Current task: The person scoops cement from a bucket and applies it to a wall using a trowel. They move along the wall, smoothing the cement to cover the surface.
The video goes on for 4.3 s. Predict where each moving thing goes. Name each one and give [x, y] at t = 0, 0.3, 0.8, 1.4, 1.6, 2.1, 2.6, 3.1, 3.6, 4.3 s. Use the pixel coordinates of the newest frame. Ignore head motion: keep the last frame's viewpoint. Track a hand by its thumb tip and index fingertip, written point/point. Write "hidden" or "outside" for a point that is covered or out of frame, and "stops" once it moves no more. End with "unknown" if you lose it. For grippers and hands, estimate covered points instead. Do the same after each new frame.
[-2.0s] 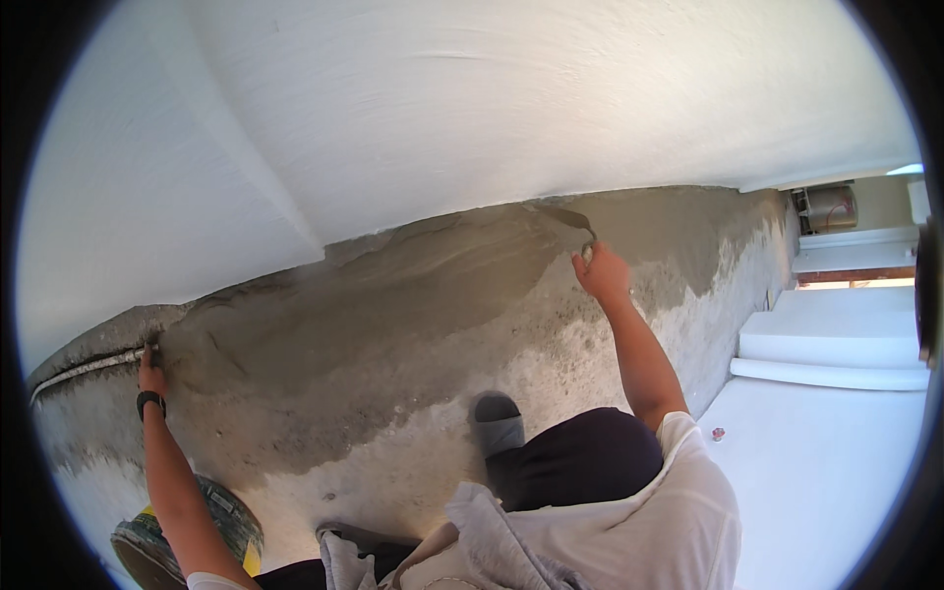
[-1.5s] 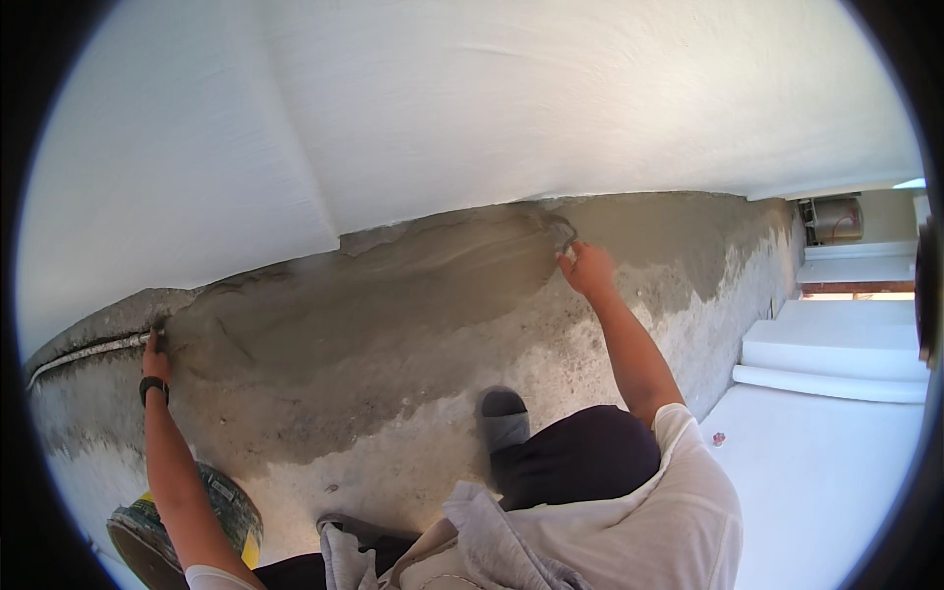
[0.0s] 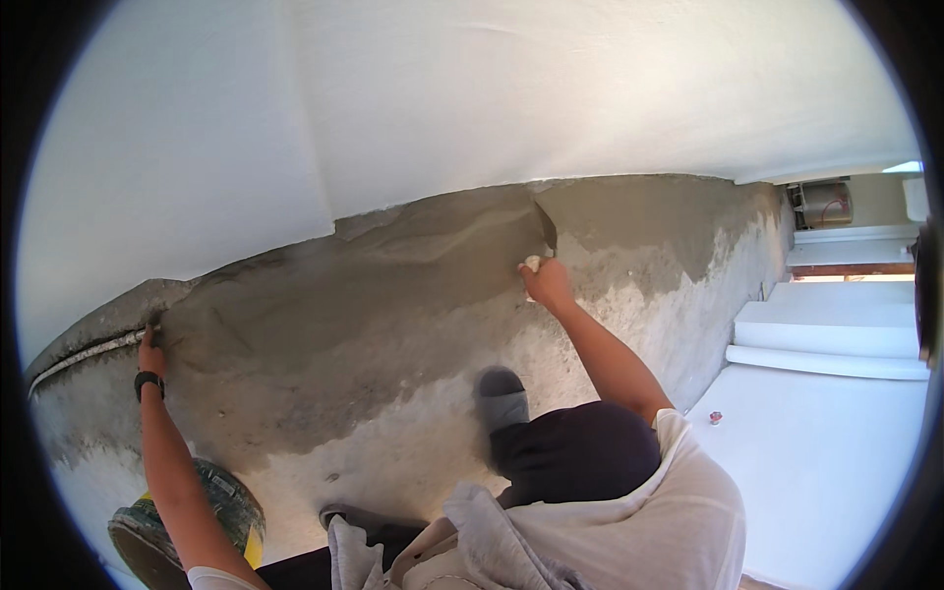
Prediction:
pointed metal trowel with pale handle: [547, 239] [481, 275] [551, 227] [549, 216] [539, 219] [526, 217] [495, 228] [418, 251] [391, 258] [529, 231]
right hand: [525, 266]/[536, 271] [448, 313]/[468, 314] [529, 264]/[541, 263] [550, 249]/[557, 244] [539, 254]/[545, 247] [530, 252]/[535, 237] [500, 264]/[504, 246] [434, 296]/[434, 270] [409, 300]/[408, 274] [516, 276]/[528, 266]

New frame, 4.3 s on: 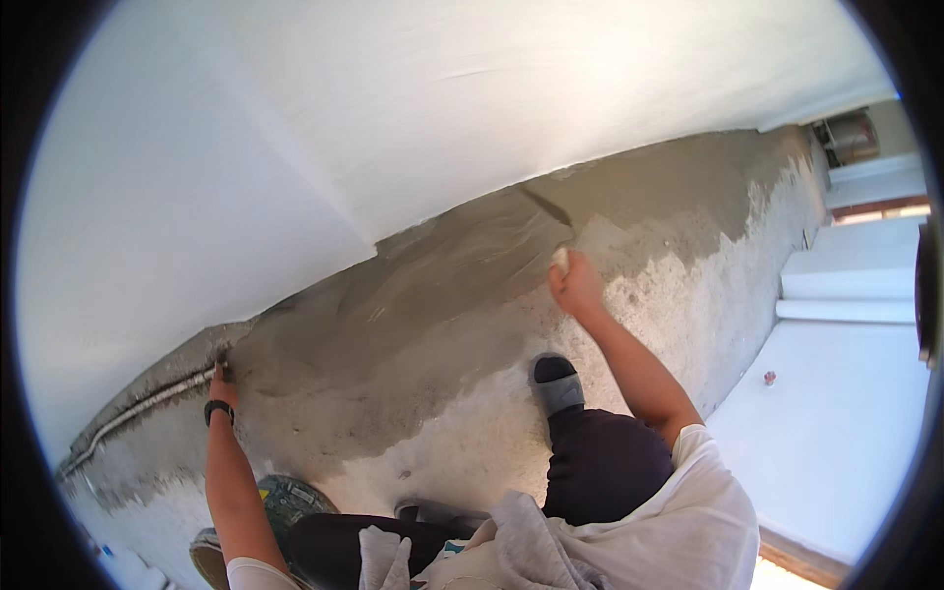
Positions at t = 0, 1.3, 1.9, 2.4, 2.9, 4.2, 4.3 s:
pointed metal trowel with pale handle: [559, 221] [466, 268] [577, 229] [504, 269] [441, 312] [548, 277] [540, 282]
left hand: [226, 385]/[217, 360] [227, 389]/[219, 358] [220, 384]/[215, 356] [222, 386]/[217, 358] [225, 388]/[216, 357] [238, 366]/[232, 336] [237, 371]/[232, 341]
right hand: [553, 266]/[563, 254] [469, 307]/[471, 283] [556, 267]/[565, 263] [497, 311]/[506, 292] [454, 347]/[457, 323] [556, 287]/[561, 280] [523, 305]/[541, 290]

